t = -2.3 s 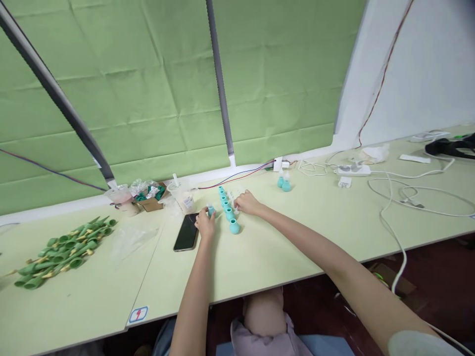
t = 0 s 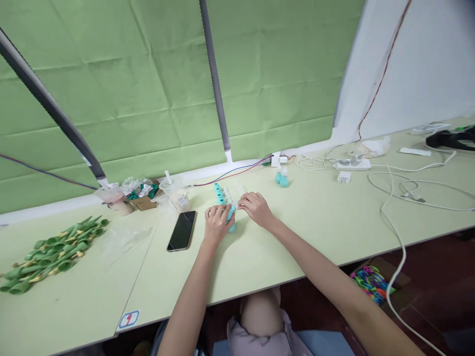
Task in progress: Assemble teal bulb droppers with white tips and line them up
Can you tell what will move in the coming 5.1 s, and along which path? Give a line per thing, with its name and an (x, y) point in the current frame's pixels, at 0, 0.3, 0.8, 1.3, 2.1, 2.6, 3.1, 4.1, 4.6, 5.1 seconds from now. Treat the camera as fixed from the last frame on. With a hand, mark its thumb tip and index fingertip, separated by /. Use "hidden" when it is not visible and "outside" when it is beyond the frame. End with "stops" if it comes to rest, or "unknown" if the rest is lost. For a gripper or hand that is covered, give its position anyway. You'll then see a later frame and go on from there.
teal dropper bulb: (231, 213) (224, 210) (203, 206) (207, 206) (219, 207) (203, 207) (206, 206) (235, 232) stops
clear dropper cap: hidden hidden hidden hidden (221, 199) (250, 202) (251, 209) stops
left hand: (231, 215)/(231, 205) (224, 210)/(223, 202) (205, 205)/(202, 200) (210, 206)/(206, 200) (217, 208)/(213, 206) (207, 207)/(202, 203) stops
right hand: (239, 206)/(239, 206) (247, 192)/(246, 195) (237, 201)/(235, 201) (233, 199)/(232, 199) (223, 201)/(218, 200) (253, 201)/(251, 199) (249, 211)/(245, 202) (234, 231)/(235, 227) (274, 170)/(273, 163) (288, 181)/(284, 181)

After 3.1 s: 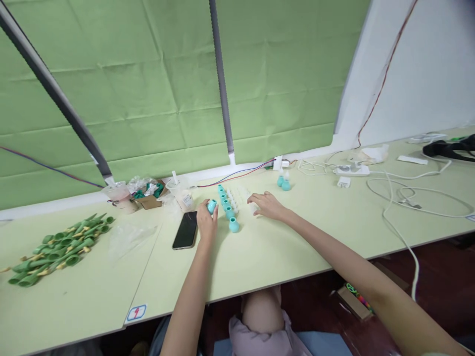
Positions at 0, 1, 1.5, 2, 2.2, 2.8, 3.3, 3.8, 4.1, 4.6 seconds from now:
teal dropper bulb: (212, 206) (239, 232) stops
teal dropper bulb: (286, 185) (286, 185) (285, 186) (285, 187) (271, 188) (225, 211) (203, 199) (209, 190) stops
white dropper tip: hidden hidden hidden hidden hidden (235, 210) (253, 201) (254, 197) (249, 201) (248, 198)
left hand: (216, 207)/(210, 200) (214, 208)/(208, 201) (213, 209)/(207, 202) (215, 209)/(208, 202) (218, 210)/(210, 201) (226, 213)/(224, 207) (200, 196)/(199, 195) (210, 192)/(207, 189) (211, 192)/(206, 190) (246, 202)/(244, 194)
right hand: (253, 212)/(249, 203) (240, 230)/(240, 226) (278, 173)/(277, 166) (291, 185)/(286, 184) (276, 182)/(273, 184) (241, 213)/(236, 210) (252, 199)/(251, 197) (254, 195)/(253, 193) (249, 202)/(250, 199) (249, 201)/(251, 199)

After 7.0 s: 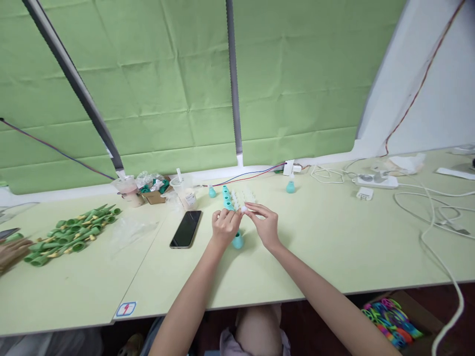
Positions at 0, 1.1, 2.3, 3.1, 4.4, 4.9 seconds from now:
white dropper tip: (243, 209) (243, 209) (256, 199) hidden hidden hidden
left hand: (241, 213)/(239, 212) (239, 213)/(239, 211) (230, 208)/(231, 203) (213, 203)/(218, 201) (219, 203)/(221, 202) (218, 203)/(220, 202)
right hand: (247, 211)/(244, 206) (245, 211)/(246, 210) (256, 202)/(254, 199) (244, 201)/(240, 203) (247, 200)/(243, 202) (244, 203)/(242, 200)

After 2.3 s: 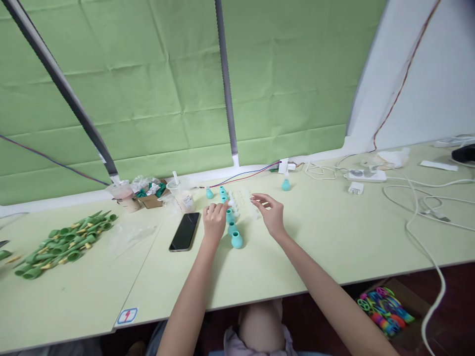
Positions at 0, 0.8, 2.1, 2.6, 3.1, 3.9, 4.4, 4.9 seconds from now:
left hand: (228, 209)/(229, 205) (211, 205)/(216, 202) (217, 205)/(219, 204) (216, 205)/(218, 204) (216, 204)/(218, 203) (218, 206)/(220, 205) (219, 205)/(220, 205) (214, 204)/(215, 205)
right hand: (253, 202)/(251, 199) (241, 202)/(238, 204) (244, 200)/(241, 202) (242, 204)/(240, 201) (262, 207)/(260, 203) (254, 200)/(254, 197) (248, 198)/(252, 195) (216, 209)/(215, 205)

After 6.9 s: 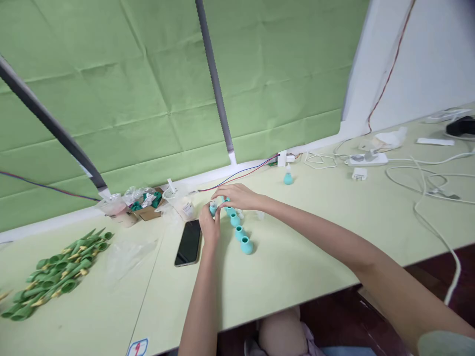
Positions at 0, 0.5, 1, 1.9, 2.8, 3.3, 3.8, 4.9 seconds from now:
teal dropper bulb: (213, 208) (211, 209) (211, 208) (212, 209) (218, 210) (236, 213) (235, 212) (241, 217)
white dropper tip: hidden hidden hidden (249, 223) (243, 214) (242, 210) (245, 209) (247, 211)
left hand: (219, 208)/(214, 203) (216, 208)/(212, 209) (217, 208)/(214, 208) (217, 208)/(214, 208) (223, 209)/(219, 205) (237, 215)/(235, 208) (238, 219)/(238, 211) (238, 220)/(240, 212)
right hand: (222, 206)/(214, 201) (248, 227)/(243, 224) (248, 226)/(245, 225) (254, 224)/(245, 222) (244, 215)/(243, 212) (249, 209)/(246, 210) (248, 211)/(249, 211) (249, 211)/(249, 214)

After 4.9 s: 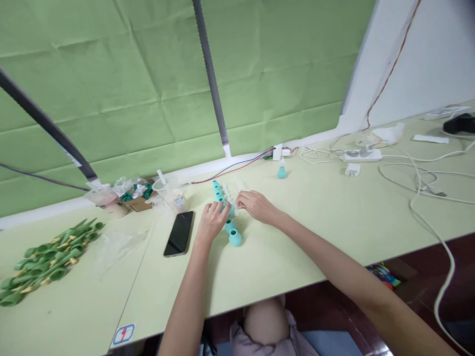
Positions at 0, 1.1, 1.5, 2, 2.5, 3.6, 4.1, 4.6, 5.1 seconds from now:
teal dropper bulb: (230, 211) (232, 209) (232, 210) (233, 209) (232, 211) (208, 204) (207, 204) (214, 206) (223, 209)
white dropper tip: (236, 205) (238, 205) (237, 207) (238, 207) (237, 207) (240, 196) hidden hidden hidden
left hand: (227, 213)/(229, 205) (229, 213)/(230, 205) (230, 213)/(230, 205) (232, 213)/(231, 206) (231, 215)/(232, 207) (211, 203)/(208, 199) (211, 203)/(208, 199) (217, 206)/(213, 202) (226, 210)/(223, 201)
right hand: (238, 205)/(238, 207) (239, 205)/(239, 207) (241, 206)/(240, 204) (241, 206)/(240, 204) (240, 206)/(240, 208) (240, 198)/(238, 197) (236, 203)/(235, 203) (233, 194)/(233, 196) (233, 207)/(227, 200)

